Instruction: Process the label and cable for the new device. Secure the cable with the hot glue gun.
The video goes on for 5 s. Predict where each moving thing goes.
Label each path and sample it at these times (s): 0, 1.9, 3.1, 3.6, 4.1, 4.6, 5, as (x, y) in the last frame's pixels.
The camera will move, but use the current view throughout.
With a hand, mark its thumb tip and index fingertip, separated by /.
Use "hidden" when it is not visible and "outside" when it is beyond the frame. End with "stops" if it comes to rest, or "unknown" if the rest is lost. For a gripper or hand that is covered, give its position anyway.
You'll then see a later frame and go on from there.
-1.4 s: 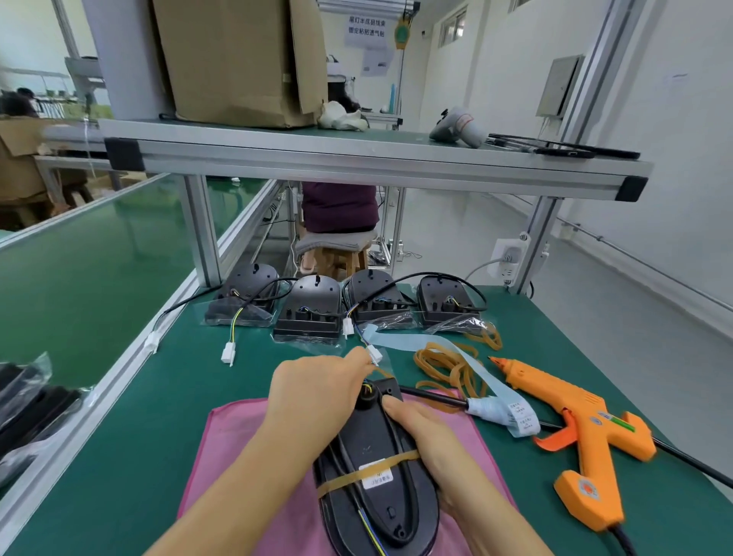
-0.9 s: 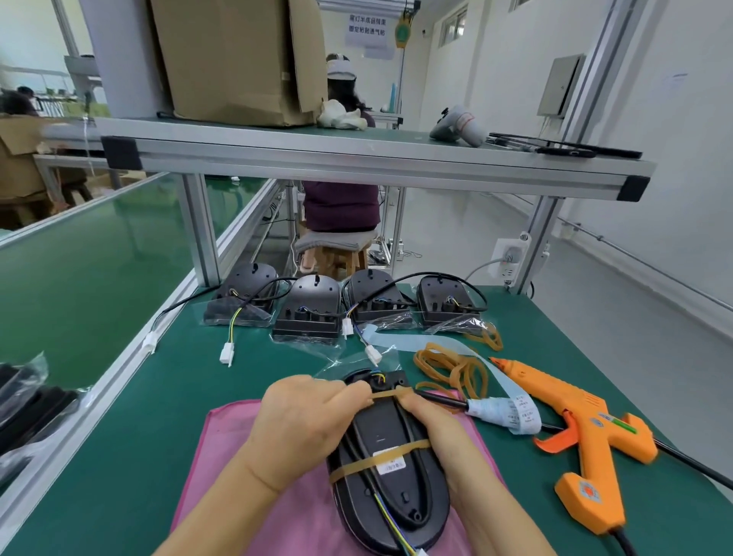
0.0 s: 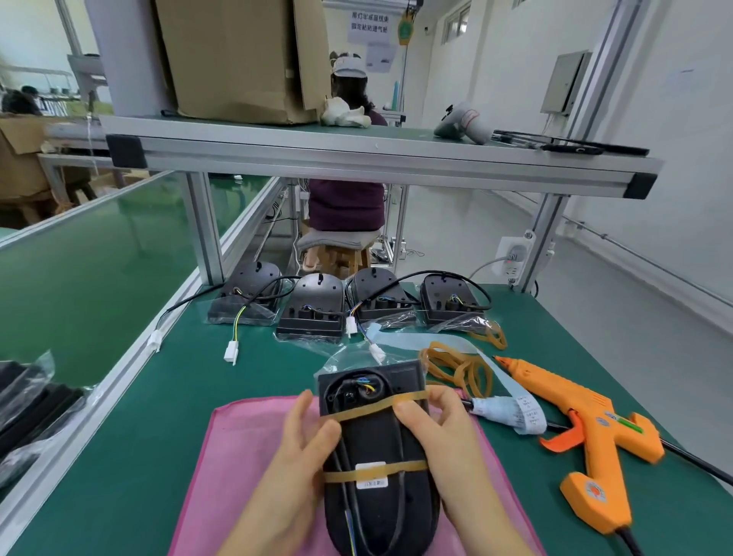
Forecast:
black device with coiled cable: (378, 459) (369, 487) (368, 453) (355, 440) (354, 440) (349, 440) (348, 440)
tan rubber band: (373, 407) (359, 428) (360, 400) (348, 389) (347, 386) (340, 388) (339, 389)
orange hot glue gun: (589, 420) (594, 422) (554, 380) (513, 393) (510, 395) (494, 404) (495, 418)
left hand: (341, 429)/(326, 387) (352, 475)/(357, 453) (350, 442)/(356, 426) (339, 425)/(343, 412) (337, 425)/(341, 412) (336, 425)/(334, 406) (339, 425)/(335, 401)
right hand: (391, 406)/(401, 391) (564, 445)/(590, 448) (462, 338)/(446, 298) (499, 428)/(472, 404) (491, 427)/(471, 412) (479, 433)/(464, 424) (480, 449)/(462, 443)

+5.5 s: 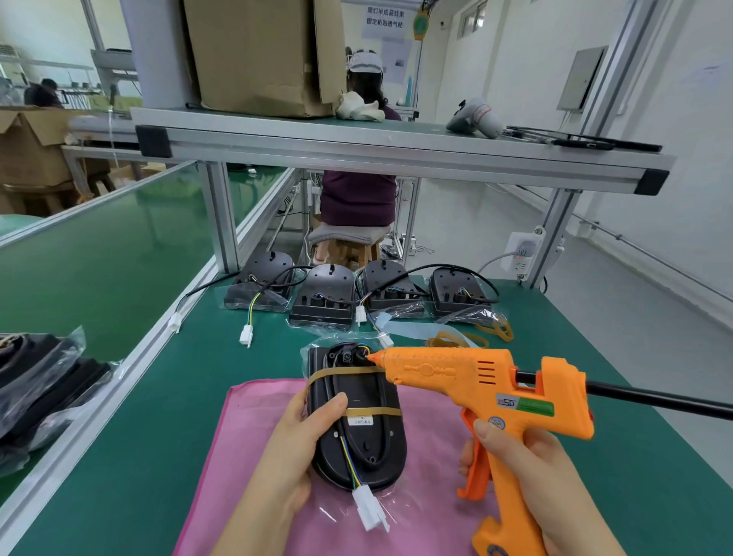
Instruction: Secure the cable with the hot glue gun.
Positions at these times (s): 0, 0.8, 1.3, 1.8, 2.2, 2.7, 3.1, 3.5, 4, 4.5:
black device with coiled cable: (357, 418) (354, 419) (357, 422) (356, 425) (354, 426) (357, 425) (357, 433) (345, 434) (325, 444) (251, 443)
tan rubber band: (348, 370) (343, 372) (351, 373) (351, 375) (349, 375) (352, 374) (352, 380) (344, 380) (352, 396) (284, 406)
orange hot glue gun: (493, 395) (484, 390) (526, 374) (603, 385) (604, 405) (601, 400) (599, 409) (591, 414) (478, 357) (478, 357)
left hand: (349, 406)/(343, 381) (347, 408)/(343, 386) (348, 410)/(344, 387) (341, 411)/(343, 388) (339, 412)/(339, 391) (345, 412)/(343, 391) (348, 415)/(345, 393) (335, 411)/(343, 393) (313, 412)/(329, 422) (223, 353)/(268, 372)
right hand: (461, 428)/(464, 419) (461, 424)/(459, 417) (508, 408)/(492, 405) (595, 377)/(572, 387) (595, 399)/(580, 414) (599, 401)/(592, 418) (614, 408)/(622, 429) (608, 397)/(622, 421) (385, 345)/(384, 347) (287, 376)/(279, 389)

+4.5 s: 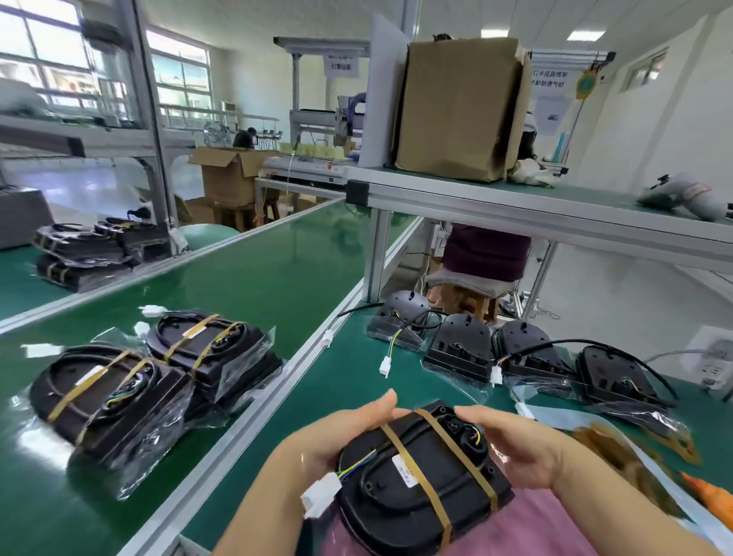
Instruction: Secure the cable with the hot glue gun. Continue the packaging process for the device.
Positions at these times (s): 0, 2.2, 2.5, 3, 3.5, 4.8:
black device with coiled cable: (421, 479) (84, 368) (93, 365) (106, 364) hidden hidden
tan rubber band: (460, 456) (88, 371) (89, 369) (80, 365) hidden hidden
right hand: (446, 423)/(426, 431) (155, 369)/(168, 389) (157, 368)/(166, 392) (220, 366)/(230, 390) (475, 365)/(474, 363) (457, 340)/(470, 336)

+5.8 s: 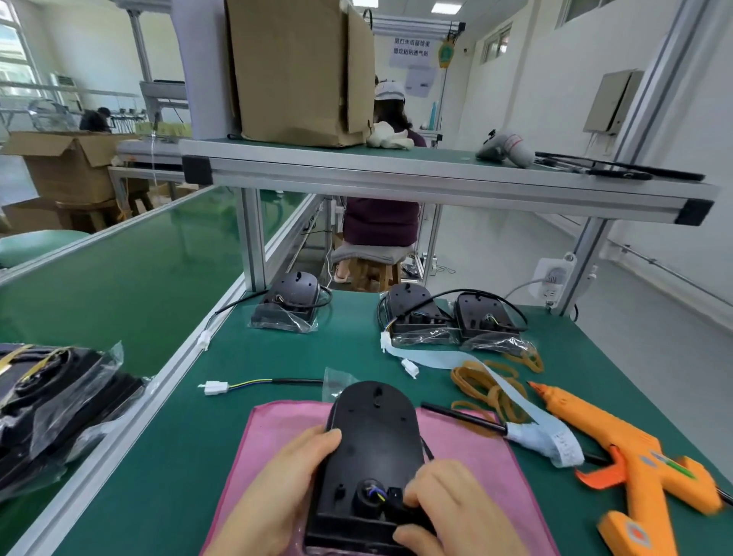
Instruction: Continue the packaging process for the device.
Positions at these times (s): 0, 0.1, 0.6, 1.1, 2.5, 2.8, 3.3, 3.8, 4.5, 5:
black device with cable and white connector: (369, 468) (370, 481) (372, 495) (378, 490) stops
left hand: (344, 440)/(361, 438) (346, 456)/(360, 453) (343, 459)/(344, 456) (357, 422)/(342, 404) (533, 424)/(543, 415) (547, 435)/(541, 421) (555, 430)/(548, 427) (523, 400)/(517, 412) (442, 413)/(436, 437) (393, 464)/(386, 470)
right hand: outside/(412, 538) outside outside (559, 436)/(574, 424) (552, 450)/(548, 426) (553, 453)/(548, 442) (556, 453)/(546, 452) (573, 450)/(568, 439) (453, 419)/(452, 440) (402, 472)/(408, 480)

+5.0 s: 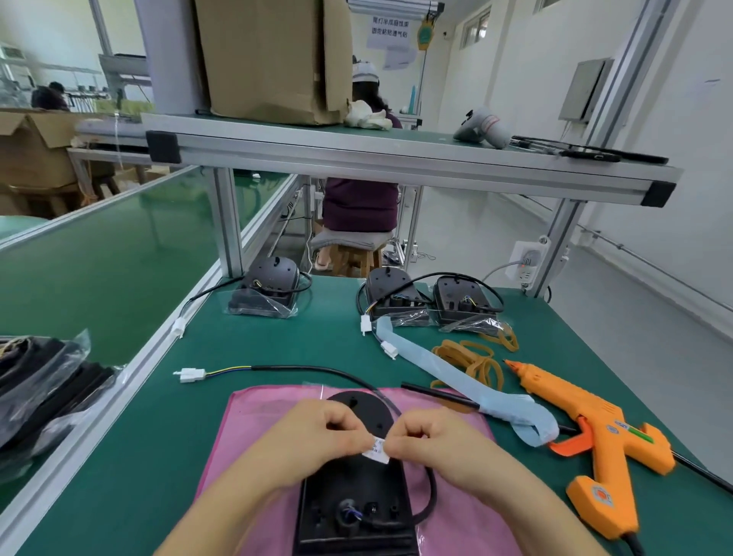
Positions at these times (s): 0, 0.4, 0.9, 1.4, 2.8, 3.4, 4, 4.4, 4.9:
black device with cable and white connector: (356, 476) (356, 476) (356, 476) (356, 476) (355, 482) (365, 440) (360, 412) (363, 416) (377, 426)
small white label sticker: (377, 451) (359, 444) (359, 446) (359, 444) (358, 443) (370, 403) (363, 379) (369, 384) (379, 394)
left hand: (372, 440)/(366, 446) (352, 432)/(341, 448) (353, 429)/(344, 444) (351, 422)/(344, 433) (339, 459)/(324, 467) (335, 426)/(324, 412) (344, 408)/(317, 389) (346, 414)/(322, 391) (310, 326)/(315, 315)
right hand: (381, 447)/(387, 454) (360, 436)/(375, 450) (360, 435)/(378, 446) (361, 432)/(379, 443) (406, 493)/(420, 511) (407, 459)/(401, 448) (390, 418)/(391, 403) (386, 421)/(409, 362) (396, 420)/(377, 398)

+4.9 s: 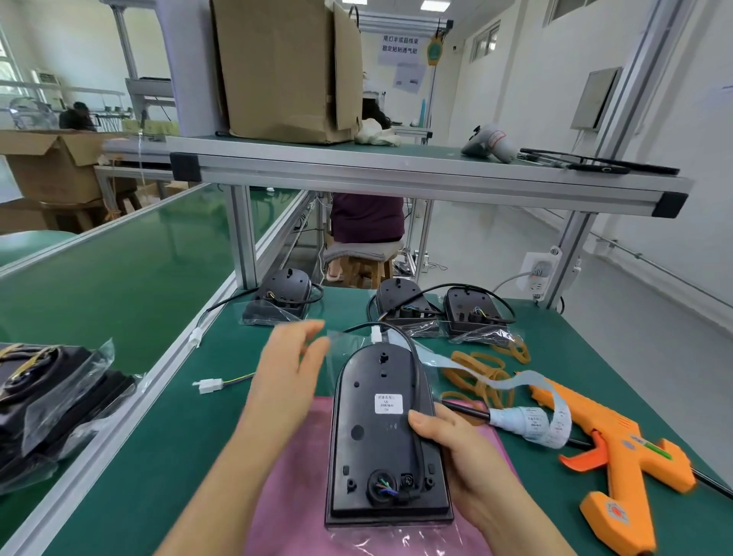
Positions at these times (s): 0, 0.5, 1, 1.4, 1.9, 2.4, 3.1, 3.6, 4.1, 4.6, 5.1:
black device with cable and white connector: (386, 436) (387, 451) (393, 439) (394, 424) (388, 423) (387, 420) (371, 401) (353, 382) (377, 401) (388, 422) (387, 444)
small white label sticker: (388, 404) (384, 417) (397, 404) (401, 390) (395, 390) (398, 384) (375, 373) (351, 351) (379, 373) (389, 392) (390, 416)
left hand: (322, 336)/(327, 326) (384, 332)/(386, 332) (361, 342)/(351, 341) (389, 362)/(375, 374) (388, 375)/(377, 388) (379, 390)/(348, 339) (362, 385)/(368, 399) (341, 367)/(344, 372) (365, 397)/(353, 377) (379, 425)/(367, 393) (378, 448)/(367, 410)
right hand: (405, 430)/(387, 408) (401, 435)/(386, 415) (410, 426)/(394, 413) (411, 407)/(396, 399) (405, 407)/(394, 400) (407, 403)/(389, 400) (354, 462)/(327, 499) (426, 439)/(412, 434) (436, 385)/(425, 370) (414, 388)/(416, 343) (408, 417)/(389, 411)

